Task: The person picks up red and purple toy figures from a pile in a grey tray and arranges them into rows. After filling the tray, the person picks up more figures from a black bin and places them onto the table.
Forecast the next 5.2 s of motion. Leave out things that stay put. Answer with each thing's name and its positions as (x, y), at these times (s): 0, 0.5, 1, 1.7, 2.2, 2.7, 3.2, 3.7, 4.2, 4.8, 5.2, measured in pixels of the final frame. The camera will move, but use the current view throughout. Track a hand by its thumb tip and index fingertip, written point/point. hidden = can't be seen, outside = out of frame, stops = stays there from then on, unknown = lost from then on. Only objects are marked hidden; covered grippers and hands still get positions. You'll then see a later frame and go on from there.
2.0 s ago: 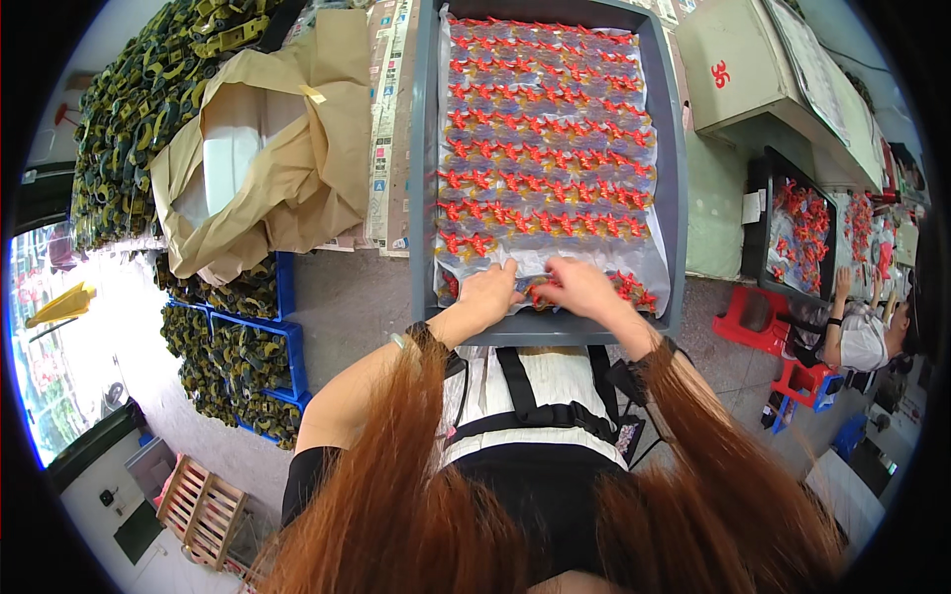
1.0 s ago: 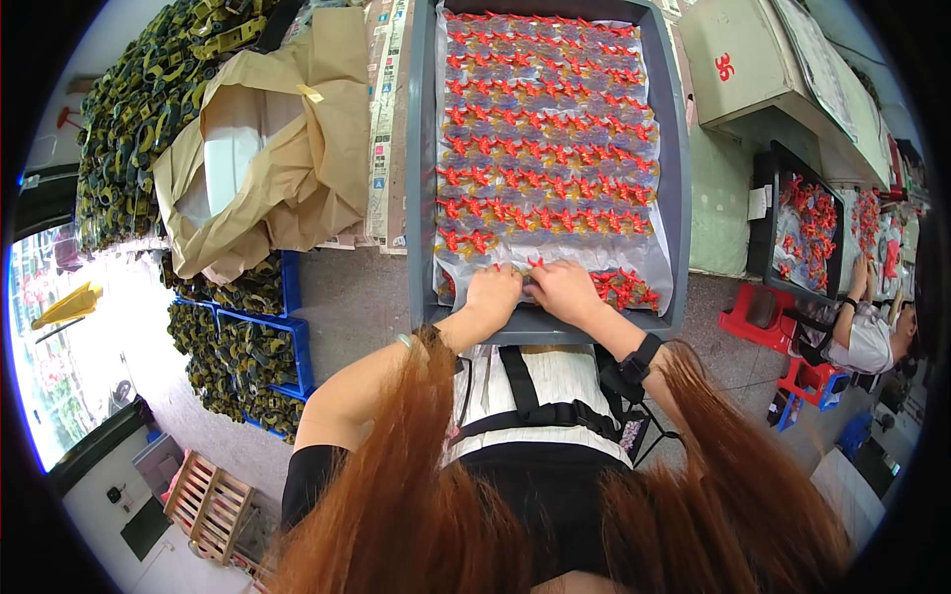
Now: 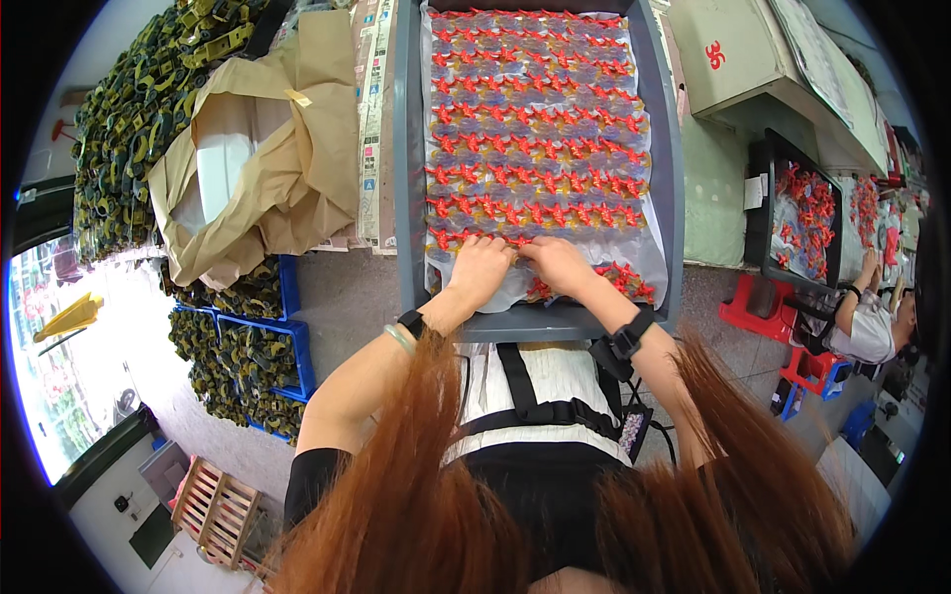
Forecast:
red and purple toy figure: hidden (547, 273) (541, 257) (554, 250) (562, 249) hidden hidden hidden hidden hidden hidden
red and purple toy figure: hidden hidden (582, 259) (602, 249) (599, 270) (595, 253) (590, 253) hidden hidden hidden hidden
left hand: (500, 262)/(503, 258) (549, 299)/(545, 287) (543, 275)/(539, 263) (551, 271)/(551, 262) (585, 293)/(588, 289) (563, 264)/(562, 254) (555, 286)/(553, 273) (578, 270)/(583, 263) (584, 266)/(594, 257) (600, 261)/(615, 247) (599, 254)/(608, 246)
right hand: (536, 263)/(526, 250) (567, 293)/(558, 274) (587, 275)/(593, 269) (602, 251)/(599, 246) (602, 275)/(601, 267) (601, 260)/(606, 256) (600, 267)/(600, 260) (628, 269)/(629, 261) (624, 260)/(616, 252) (625, 280)/(625, 278) (626, 289)/(625, 283)

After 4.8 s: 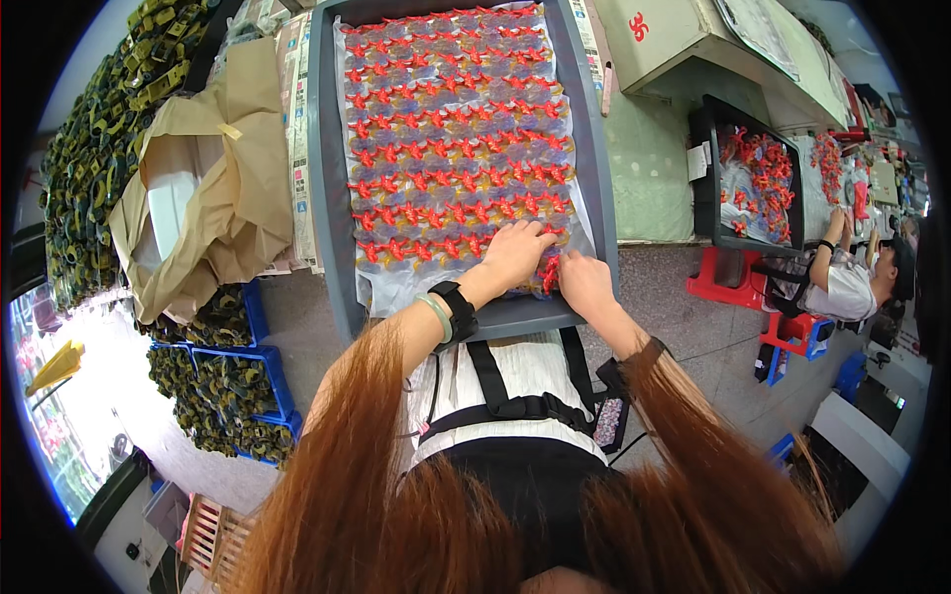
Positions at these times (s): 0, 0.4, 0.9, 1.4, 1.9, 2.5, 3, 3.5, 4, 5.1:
red and purple toy figure: (551, 272) (552, 274) (571, 244) (572, 243) (571, 244) (571, 244) (571, 244) (571, 244) (571, 244) hidden
red and purple toy figure: hidden hidden hidden hidden (530, 275) (482, 269) (380, 283) (368, 288) hidden (382, 299)
red and purple toy figure: hidden hidden hidden hidden (540, 282) (507, 274) (419, 283) (383, 290) hidden (405, 297)
red and purple toy figure: hidden hidden (575, 282) (575, 282) (575, 282) (575, 282) (575, 282) (575, 282) hidden (550, 274)
left hand: (537, 254)/(552, 238) (536, 247)/(545, 238) (559, 245)/(561, 243) (524, 241)/(522, 239) (520, 300)/(524, 284) (484, 275)/(485, 258) (388, 302)/(387, 289) (378, 303)/(376, 296) (409, 300)/(406, 287) (547, 267)/(556, 267)
right hand: (567, 270)/(568, 268) (569, 279)/(568, 273) (583, 249)/(588, 253) (574, 259)/(574, 252) (550, 297)/(547, 280) (516, 276)/(519, 274) (443, 287)/(443, 277) (417, 300)/(413, 293) (547, 273)/(547, 269) (558, 285)/(556, 271)

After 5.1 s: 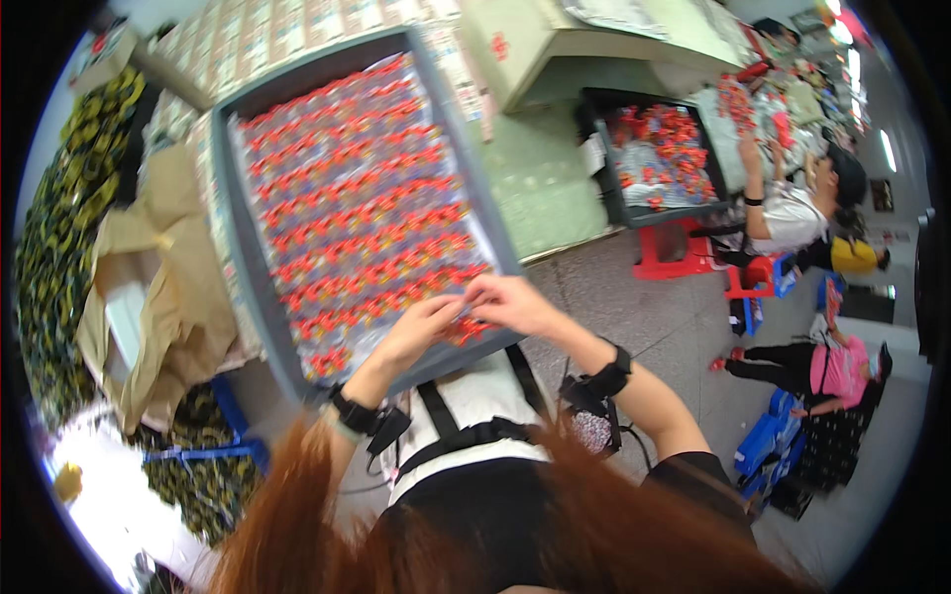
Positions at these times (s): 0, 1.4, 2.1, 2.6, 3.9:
red and purple toy figure: (467, 306) (359, 338) (313, 333) (351, 351) hidden
red and purple toy figure: hidden (619, 187) (647, 173) (365, 346) (383, 346)
left hand: (456, 301)/(469, 298) (337, 343)/(344, 336) (328, 347)/(319, 339) (357, 363)/(354, 356) (505, 354)/(505, 347)
right hand: (473, 315)/(468, 302) (615, 191)/(616, 182) (654, 162)/(651, 167) (396, 357)/(382, 335) (619, 212)/(627, 190)

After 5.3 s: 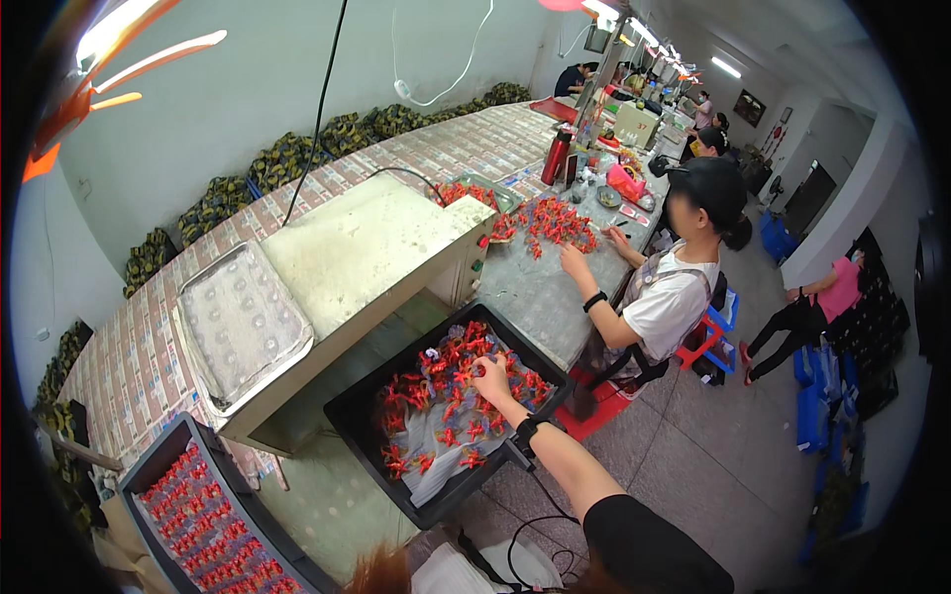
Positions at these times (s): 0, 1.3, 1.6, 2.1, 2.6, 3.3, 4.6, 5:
red and purple toy figure: hidden (374, 537) (364, 536) (364, 563) hidden hidden outside hidden
red and purple toy figure: hidden (353, 522) (350, 519) (337, 509) (329, 527) (361, 573) outside hidden
bunch of red and purple toy figures: (480, 370) (338, 517) (338, 517) (338, 517) (338, 517) (338, 517) (338, 517) (356, 496)
left hand: (377, 563)/(376, 557) (373, 552)/(361, 552) (378, 549)/(365, 542) (378, 576)/(368, 573) (321, 535)/(312, 530) outside outside outside
right hand: (478, 378)/(478, 359) (370, 507)/(344, 492) (351, 525)/(343, 506) (339, 511)/(334, 504) (343, 539)/(338, 533) (367, 590)/(366, 577) outside (375, 514)/(341, 471)

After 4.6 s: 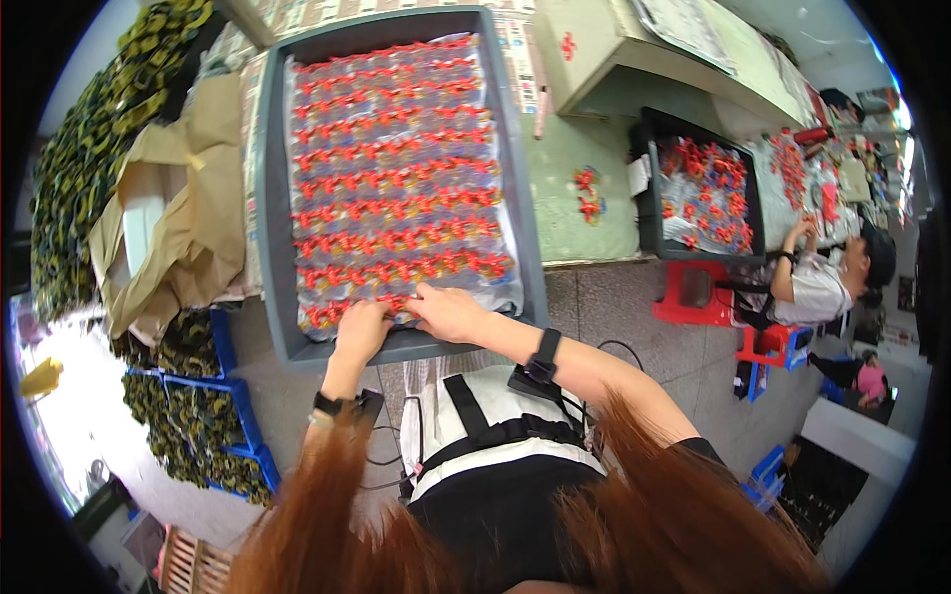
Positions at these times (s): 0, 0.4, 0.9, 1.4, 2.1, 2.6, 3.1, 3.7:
bunch of red and purple toy figures: (588, 195) (585, 194) (583, 186) (484, 259) (488, 289) (461, 299) (456, 305) (456, 305)
red and purple toy figure: hidden hidden hidden hidden hidden hidden (669, 212) (694, 208)
left hand: (388, 323)/(387, 313) (425, 320)/(421, 306) (504, 299)/(502, 280) (469, 261)/(466, 247) (432, 324)/(436, 302) (437, 315)/(445, 304) (436, 318)/(436, 308) (433, 308)/(433, 303)
right hand: (428, 318)/(422, 309) (586, 222)/(594, 165) (582, 183)/(579, 174) (498, 266)/(497, 257) (496, 297)/(503, 291) (480, 306)/(480, 304) (671, 211)/(672, 208) (696, 202)/(694, 190)

